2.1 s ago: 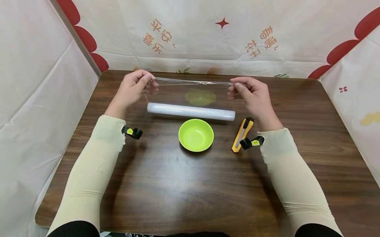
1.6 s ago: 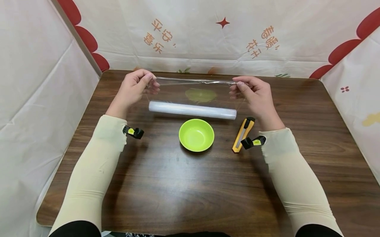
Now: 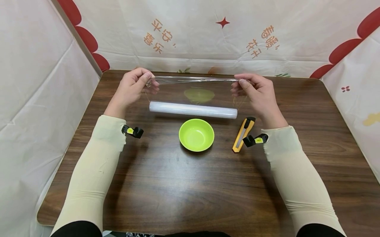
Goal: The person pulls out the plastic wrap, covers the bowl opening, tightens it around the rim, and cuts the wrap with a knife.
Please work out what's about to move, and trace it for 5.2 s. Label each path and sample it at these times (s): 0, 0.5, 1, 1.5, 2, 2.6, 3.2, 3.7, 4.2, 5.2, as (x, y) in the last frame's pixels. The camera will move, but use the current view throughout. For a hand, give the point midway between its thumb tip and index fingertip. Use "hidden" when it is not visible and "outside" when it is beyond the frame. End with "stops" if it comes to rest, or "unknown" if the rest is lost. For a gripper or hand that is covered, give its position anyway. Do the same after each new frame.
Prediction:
roll of clear plastic wrap: (193, 110) (193, 111) (193, 111) (193, 112) (195, 120) (195, 122) (192, 116) stops
lime green bowl: (197, 135) (197, 135) (197, 135) (197, 135) (197, 135) (197, 135) (196, 131) (196, 127) (195, 125) (192, 128)
left hand: (159, 77) (159, 77) (159, 77) (160, 79) (159, 99) (167, 150) (185, 137) (188, 130) (188, 128) (188, 134)
right hand: (244, 79) (243, 79) (244, 79) (244, 81) (246, 106) (234, 158) (219, 136) (217, 129) (214, 129) (211, 136)

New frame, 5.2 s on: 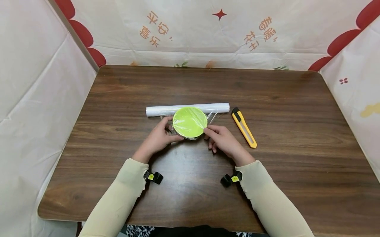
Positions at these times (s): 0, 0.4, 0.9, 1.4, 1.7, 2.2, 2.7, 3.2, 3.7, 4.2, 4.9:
roll of clear plastic wrap: (188, 108) (187, 108) (188, 108) (189, 106) (191, 103) (203, 111) (209, 121) (208, 124) (207, 124) (212, 125) (213, 125)
lime green bowl: (190, 122) (189, 123) (189, 124) (186, 122) (181, 120) (182, 116) (186, 117) (187, 118) (189, 118) (187, 119) (185, 119)
left hand: (186, 129) (179, 130) (184, 127) (182, 125) (175, 120) (178, 109) (184, 108) (179, 97) (189, 102) (186, 104) (183, 105)
right hand: (209, 131) (217, 117) (205, 106) (204, 107) (208, 108) (214, 120) (216, 132) (218, 122) (211, 111) (217, 112) (212, 117)

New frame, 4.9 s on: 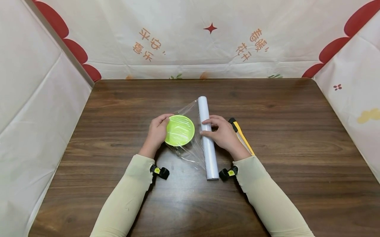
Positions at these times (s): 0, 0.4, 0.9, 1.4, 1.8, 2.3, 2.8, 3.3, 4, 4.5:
roll of clear plastic wrap: (207, 136) (209, 135) (210, 136) (213, 135) (215, 136) (216, 136) (217, 137) (219, 136) stops
lime green bowl: (179, 130) (178, 130) (178, 130) (177, 130) (176, 130) (174, 130) (173, 130) (171, 130) stops
left hand: (177, 116) (176, 116) (176, 116) (176, 116) (175, 116) (173, 116) (172, 116) (171, 115) stops
right hand: (207, 128) (210, 127) (211, 131) (214, 130) (215, 132) (217, 132) (217, 134) (219, 131) stops

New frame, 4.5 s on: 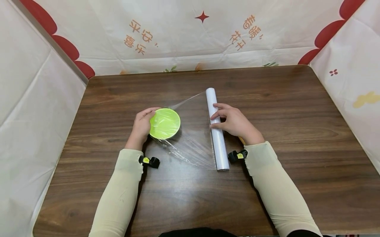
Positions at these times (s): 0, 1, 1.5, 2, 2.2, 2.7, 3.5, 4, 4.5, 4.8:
yellow utility knife: hidden (237, 129) (241, 123) (292, 53) (270, 65) (251, 74) (250, 76) (250, 80) (254, 83) (253, 81)
right hand: (217, 124) (232, 114) (240, 103) (290, 75) (270, 79) (253, 83) (255, 85) (256, 87) (259, 88) (261, 84)

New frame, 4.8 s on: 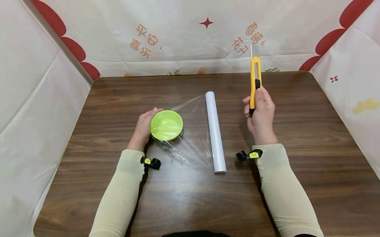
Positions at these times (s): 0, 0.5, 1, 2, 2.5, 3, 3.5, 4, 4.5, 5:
lime green bowl: (166, 126) (166, 125) (178, 130) stops
yellow utility knife: (256, 84) (264, 83) (251, 84) (219, 98) (218, 99) stops
left hand: (166, 109) (161, 110) (159, 98) (200, 94) (204, 97) (204, 99) (204, 97) stops
right hand: (263, 88) (271, 84) (257, 76) (221, 93) (220, 96) (219, 97) stops

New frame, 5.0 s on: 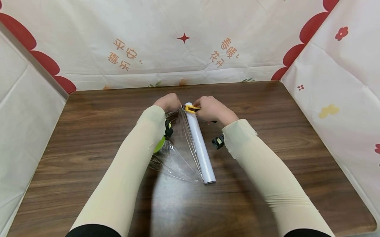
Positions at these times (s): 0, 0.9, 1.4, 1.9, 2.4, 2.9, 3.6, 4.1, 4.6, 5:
yellow utility knife: (198, 111) (198, 111) (198, 112) (198, 114) (199, 116) (201, 118) (203, 122) (205, 125) (207, 128) (207, 129)
right hand: (200, 109) (200, 108) (200, 110) (201, 113) (201, 114) (203, 116) (205, 120) (206, 122) (208, 125) (209, 127)

